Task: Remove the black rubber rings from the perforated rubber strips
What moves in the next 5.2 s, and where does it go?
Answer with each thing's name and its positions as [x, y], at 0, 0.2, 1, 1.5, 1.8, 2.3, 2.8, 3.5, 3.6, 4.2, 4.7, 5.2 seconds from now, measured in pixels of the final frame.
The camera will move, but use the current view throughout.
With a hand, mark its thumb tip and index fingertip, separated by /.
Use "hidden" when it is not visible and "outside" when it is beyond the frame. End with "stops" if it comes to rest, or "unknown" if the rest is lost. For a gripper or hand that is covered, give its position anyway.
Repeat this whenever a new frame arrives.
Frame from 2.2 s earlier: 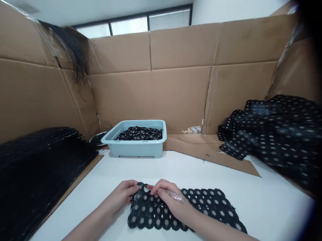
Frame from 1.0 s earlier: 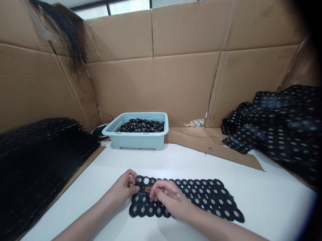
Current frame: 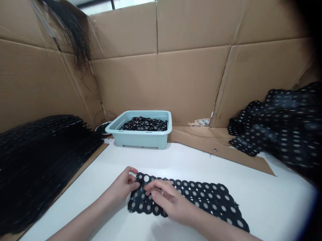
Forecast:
black perforated strip with ring pattern: [186, 199] [185, 199] [187, 198] [187, 199] [188, 198] [188, 199] [187, 205] [187, 206] [191, 197] [194, 196] [188, 194] [188, 193]
clear-handled blade tool with orange tip: [160, 193] [156, 195] [166, 190] [160, 197] [164, 191] [164, 192] [154, 196] [159, 182] [161, 186] [163, 190] [161, 193] [159, 190]
left hand: [141, 185]/[138, 174] [140, 183]/[137, 174] [133, 189]/[129, 194] [135, 189]/[131, 193] [136, 184]/[130, 189] [137, 183]/[131, 187] [136, 184]/[134, 191] [139, 185]/[141, 179] [140, 186]/[141, 179] [139, 183]/[136, 187] [137, 181]/[135, 188] [137, 178]/[135, 186]
right hand: [153, 192]/[147, 193] [154, 192]/[148, 194] [160, 188]/[159, 189] [155, 194]/[153, 196] [156, 185]/[156, 190] [154, 186]/[155, 190] [151, 188]/[151, 194] [155, 179]/[155, 180] [155, 182]/[155, 184] [155, 185]/[153, 189] [156, 187]/[153, 195] [156, 189]/[151, 190]

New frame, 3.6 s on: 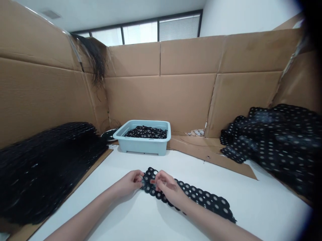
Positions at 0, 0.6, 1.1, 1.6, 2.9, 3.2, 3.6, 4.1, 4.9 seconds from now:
left hand: [144, 185]/[145, 180] [143, 183]/[141, 187] [142, 181]/[141, 187] [141, 179]/[140, 185] [148, 172]/[149, 169] [145, 175]/[147, 174] [147, 174]/[149, 175] [144, 173]/[147, 173] [144, 174]/[146, 170]
right hand: [158, 180]/[158, 182] [158, 183]/[156, 187] [159, 185]/[156, 191] [158, 186]/[154, 187] [166, 179]/[167, 179] [167, 180]/[168, 180] [166, 181]/[167, 181] [163, 187]/[163, 185] [161, 190]/[160, 188]

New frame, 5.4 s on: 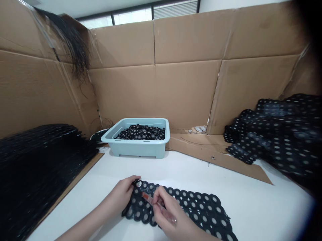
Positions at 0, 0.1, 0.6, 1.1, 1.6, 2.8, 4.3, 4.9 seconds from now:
clear-handled blade tool with orange tip: [159, 208] [159, 207] [158, 208] [157, 208] [157, 200] [158, 207] [158, 211] [153, 206]
left hand: [131, 186]/[141, 178] [129, 187]/[140, 178] [128, 187]/[140, 185] [134, 182]/[135, 179] [136, 182]/[136, 180] [126, 199]/[137, 177] [131, 200]/[136, 174] [132, 197]/[137, 177]
right hand: [157, 207]/[156, 207] [156, 208]/[156, 206] [156, 207]/[154, 208] [155, 207]/[155, 211] [158, 196]/[155, 202] [154, 206]/[153, 209] [154, 209]/[155, 214] [151, 206]/[152, 212]

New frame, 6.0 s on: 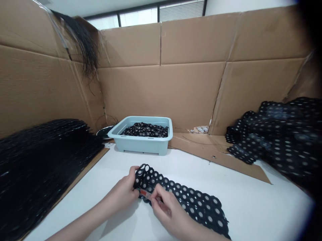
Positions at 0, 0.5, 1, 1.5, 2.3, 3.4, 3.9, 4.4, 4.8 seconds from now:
black perforated strip with ring pattern: [181, 200] [182, 198] [183, 197] [181, 198] [186, 201] [179, 203] [177, 200] [177, 202] [177, 211]
clear-handled blade tool with orange tip: [155, 201] [164, 196] [164, 199] [160, 199] [163, 197] [301, 165] [320, 175] outside [172, 175]
left hand: [134, 191]/[140, 169] [136, 187]/[136, 185] [140, 193]/[144, 183] [142, 193]/[146, 178] [154, 195]/[158, 182] [151, 174]/[145, 183] [150, 175]/[147, 171] [148, 173]/[147, 170] [149, 175]/[151, 167]
right hand: [154, 200]/[155, 205] [161, 193]/[164, 197] [159, 195]/[161, 200] [158, 192]/[159, 199] [155, 204]/[153, 199] [276, 156]/[283, 158] unknown

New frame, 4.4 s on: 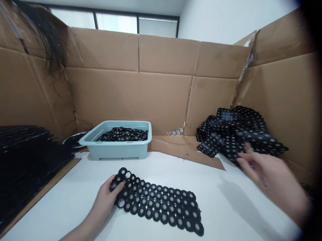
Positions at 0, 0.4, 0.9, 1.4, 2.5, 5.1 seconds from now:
black perforated strip with ring pattern: [156, 203] [155, 211] [158, 210] [160, 212] [159, 217] [166, 216]
clear-handled blade tool with orange tip: [256, 165] [151, 177] [155, 181] [156, 179] [159, 195] hidden
left hand: [127, 180]/[126, 177] [128, 181]/[130, 172] [129, 182]/[133, 177] [130, 186]/[131, 187] [131, 185]/[130, 196] [132, 198]/[140, 192]
right hand: [236, 160]/[240, 162] [141, 189]/[145, 180] [148, 192]/[150, 182] [150, 183]/[152, 184] [152, 191]/[150, 197] unknown

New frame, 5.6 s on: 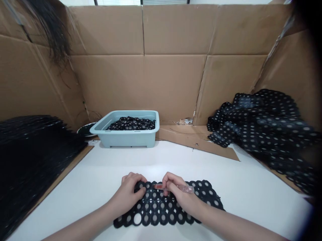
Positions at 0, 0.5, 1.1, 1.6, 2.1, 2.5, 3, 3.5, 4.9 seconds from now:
black perforated strip with ring pattern: [169, 205] [166, 211] [167, 217] [161, 189] [156, 182] [154, 181] [151, 175] [151, 177] [142, 184]
clear-handled blade tool with orange tip: [174, 188] [166, 197] [165, 201] [220, 187] [274, 174] [191, 168] [202, 164] [201, 167] [203, 181]
left hand: [143, 188]/[147, 185] [147, 188]/[149, 188] [151, 198]/[152, 200] [140, 180]/[143, 178] [134, 171]/[137, 170] [131, 166]/[133, 166] [129, 163]/[129, 164] [130, 164]/[130, 166] [176, 172]/[175, 173]
right hand: [167, 182]/[165, 189] [163, 192]/[159, 197] [157, 195]/[153, 196] unknown

